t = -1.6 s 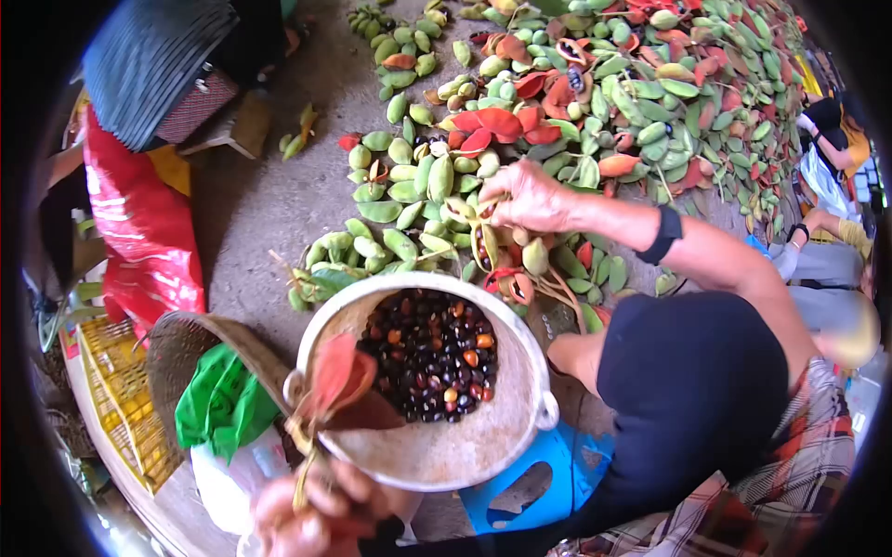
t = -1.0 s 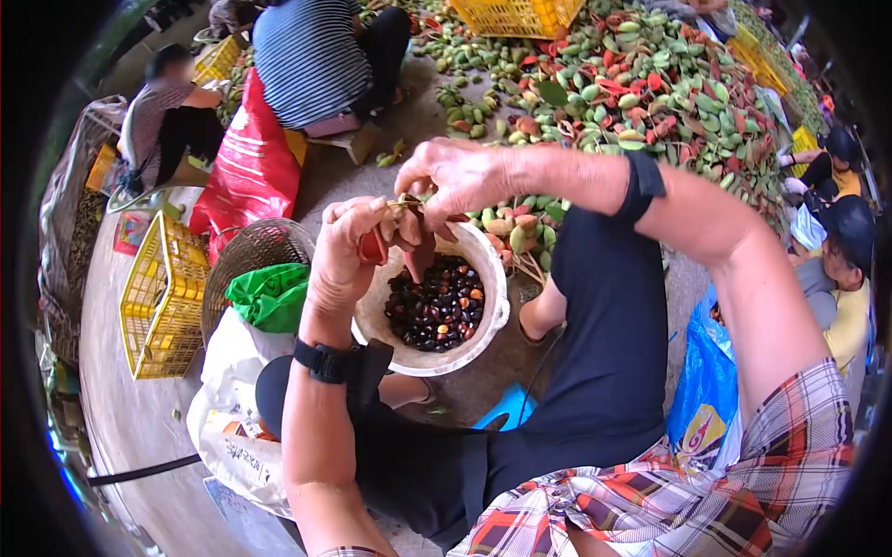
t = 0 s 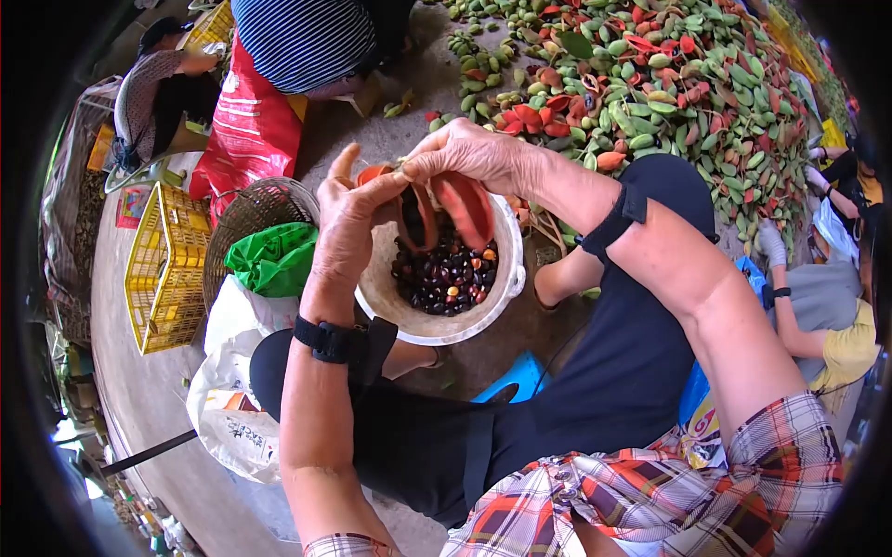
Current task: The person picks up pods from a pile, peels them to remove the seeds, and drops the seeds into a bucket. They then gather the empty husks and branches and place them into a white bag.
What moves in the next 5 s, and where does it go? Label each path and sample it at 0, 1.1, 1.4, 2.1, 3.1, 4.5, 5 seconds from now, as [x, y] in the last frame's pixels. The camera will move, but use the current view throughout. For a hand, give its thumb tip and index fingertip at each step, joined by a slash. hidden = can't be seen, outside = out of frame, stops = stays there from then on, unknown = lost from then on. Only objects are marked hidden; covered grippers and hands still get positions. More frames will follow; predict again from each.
red open pod husk cluster: [438, 206] [449, 220] [452, 215] [436, 205] [200, 412] hidden hidden
branch with orange and green pods: [530, 220] hidden hidden hidden hidden [519, 201] [527, 197]
left hand: [399, 180]/[364, 150] [407, 164]/[432, 183] [426, 175]/[442, 184] [419, 182]/[426, 190] [239, 457]/[220, 449] [194, 432]/[168, 440] [416, 192]/[408, 185]
right hand: [409, 177]/[414, 184] [430, 183]/[438, 186] [436, 173]/[442, 176] [424, 170]/[429, 171] [171, 390]/[173, 381] [510, 177]/[514, 172] [541, 172]/[538, 161]

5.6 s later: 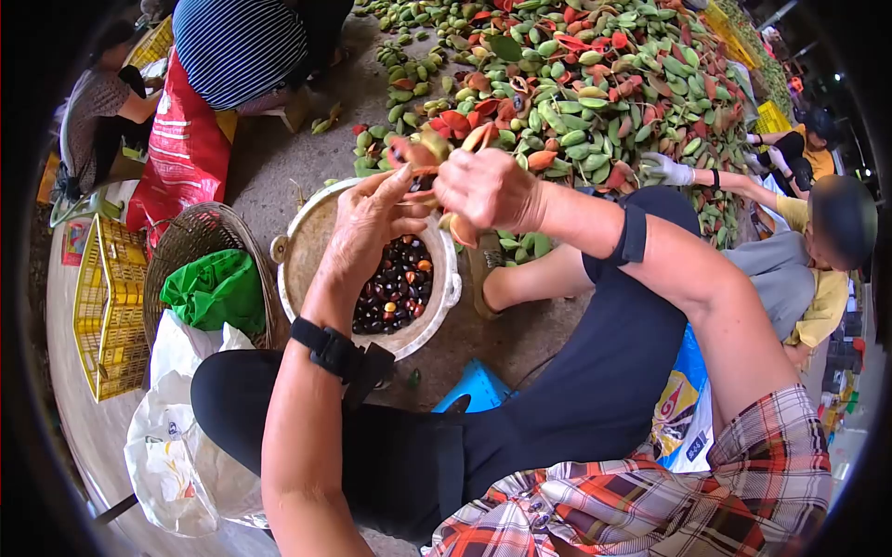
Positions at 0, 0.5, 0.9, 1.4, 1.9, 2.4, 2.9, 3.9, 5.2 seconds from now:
branch with orange and green pods: [439, 167] [438, 201] [430, 209] [433, 222] [420, 231] [454, 226] [424, 203] [411, 186] [406, 196]
left hand: [399, 174]/[416, 183] [410, 211]/[418, 209] [412, 220]/[418, 220] [428, 236]/[433, 236] [409, 241]/[399, 234] [417, 221]/[426, 187] [407, 197]/[412, 211] [386, 200]/[403, 212] [377, 221]/[387, 227]
right hand: [455, 199]/[450, 190] [485, 185]/[476, 178] [450, 209]/[447, 205] [449, 217]/[441, 213] [431, 230]/[424, 224] [472, 210]/[461, 210] [412, 177]/[446, 177] [413, 190]/[422, 206] [376, 220]/[388, 216]

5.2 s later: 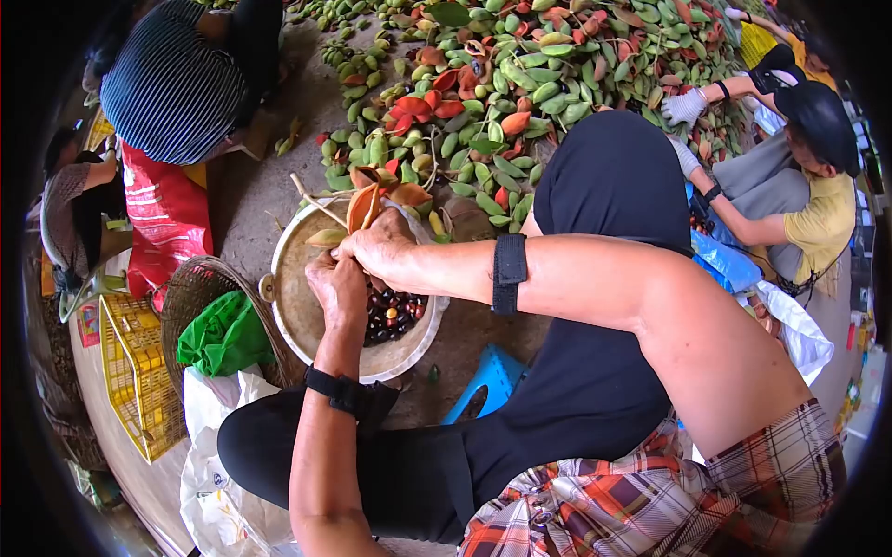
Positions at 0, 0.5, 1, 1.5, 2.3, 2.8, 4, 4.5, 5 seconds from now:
branch with orange and green pods: [365, 213] [363, 200] [338, 182] [357, 183] [375, 193] [371, 207] [353, 156] [351, 180] [345, 194]
left hand: [344, 246]/[356, 249] [308, 252]/[316, 258] [322, 226]/[327, 209] [347, 235]/[355, 242] [343, 228]/[350, 219] [350, 250]/[355, 236] [354, 223]/[333, 197] [297, 209]/[323, 198] [276, 219]/[308, 210]
right hand: [337, 252]/[351, 241] [362, 207]/[379, 210] [351, 189]/[361, 194] [353, 223]/[363, 221] [362, 198]/[364, 201] [357, 248]/[358, 231] [344, 82]/[346, 103] [333, 102]/[329, 118] [352, 111]/[360, 112]

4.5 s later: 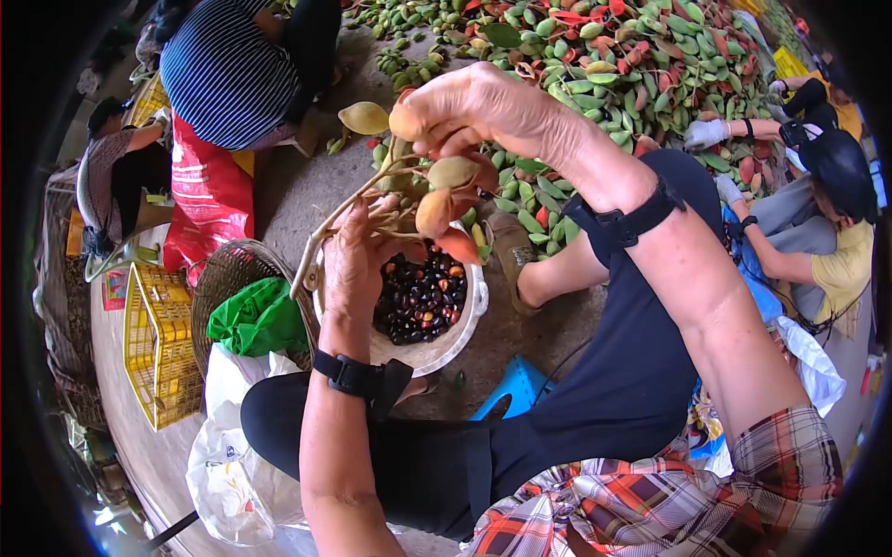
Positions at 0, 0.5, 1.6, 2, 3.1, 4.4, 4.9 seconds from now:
branch with orange and green pods: [418, 181] [407, 194] [404, 207] [404, 210] [409, 230] [420, 266] [439, 268]
left hand: [363, 202]/[385, 195] [341, 208]/[370, 205] [390, 224]/[409, 235] [393, 234]/[415, 233] [419, 267]/[425, 252] [400, 238]/[404, 230] [375, 224]/[397, 237]
right hand: [415, 110]/[405, 123] [426, 120]/[431, 122] [399, 259]/[404, 256] [406, 212]/[409, 229] [409, 225]/[414, 218] [400, 217]/[410, 213] [363, 232]/[397, 226]

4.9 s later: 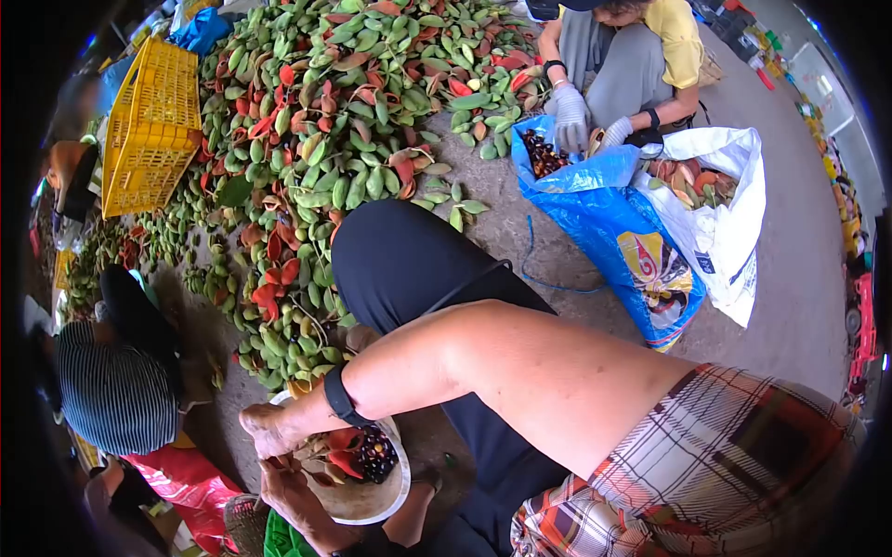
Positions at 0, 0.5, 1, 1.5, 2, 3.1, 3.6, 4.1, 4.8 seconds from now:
branch with orange and green pods: [321, 446] [334, 436] [346, 467] [320, 485] [289, 474] [223, 375] [271, 319] [278, 319] [282, 317]
left hand: [259, 461]/[280, 453] [296, 467]/[290, 462] [289, 464]/[308, 473] [266, 486]/[278, 485] [228, 507]/[244, 501] [110, 434]/[107, 402] [268, 354]/[270, 347] [302, 368]/[298, 359] [313, 351]/[306, 348]
right hand: [260, 469]/[273, 447] [291, 481]/[296, 466] [307, 460]/[307, 452] [309, 462]/[313, 451] [318, 453]/[325, 447] [373, 251]/[370, 252] [368, 248]/[362, 245] [352, 220]/[349, 218] [357, 222]/[361, 224]

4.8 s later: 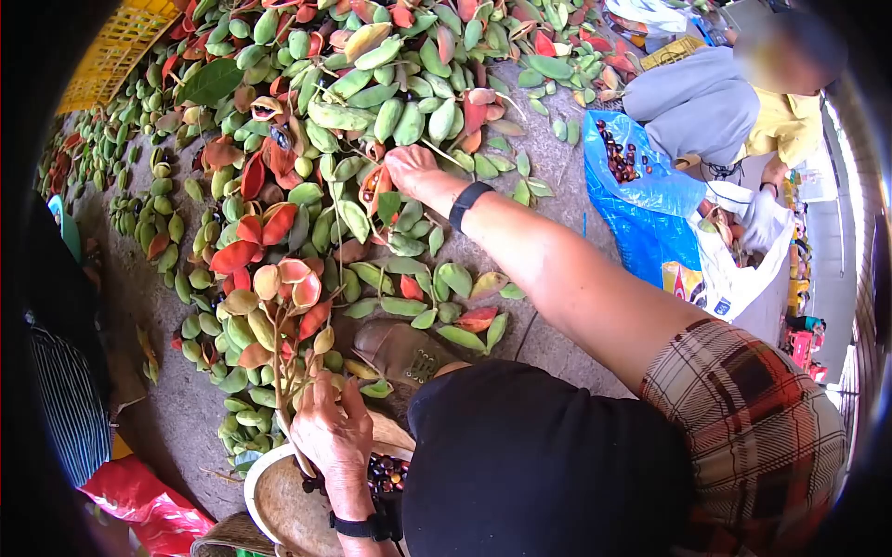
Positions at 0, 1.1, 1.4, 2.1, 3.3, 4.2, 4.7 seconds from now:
orange-red pod: [378, 184] [399, 229] stops
handful of dark seeds: hidden hidden hidden [377, 265] [367, 299] [365, 300] [365, 309]
left hand: [346, 386]/[333, 381] [345, 384]/[330, 378] [334, 321]/[353, 323] [354, 238]/[383, 247] [350, 272]/[367, 274] [336, 265]/[357, 266] [344, 273]/[353, 272]
right hand: [395, 168]/[396, 172] [415, 157]/[416, 161] [411, 169]/[411, 168] [388, 242]/[390, 240] [380, 98]/[377, 99] [363, 210]/[367, 213] [420, 204]/[418, 189]

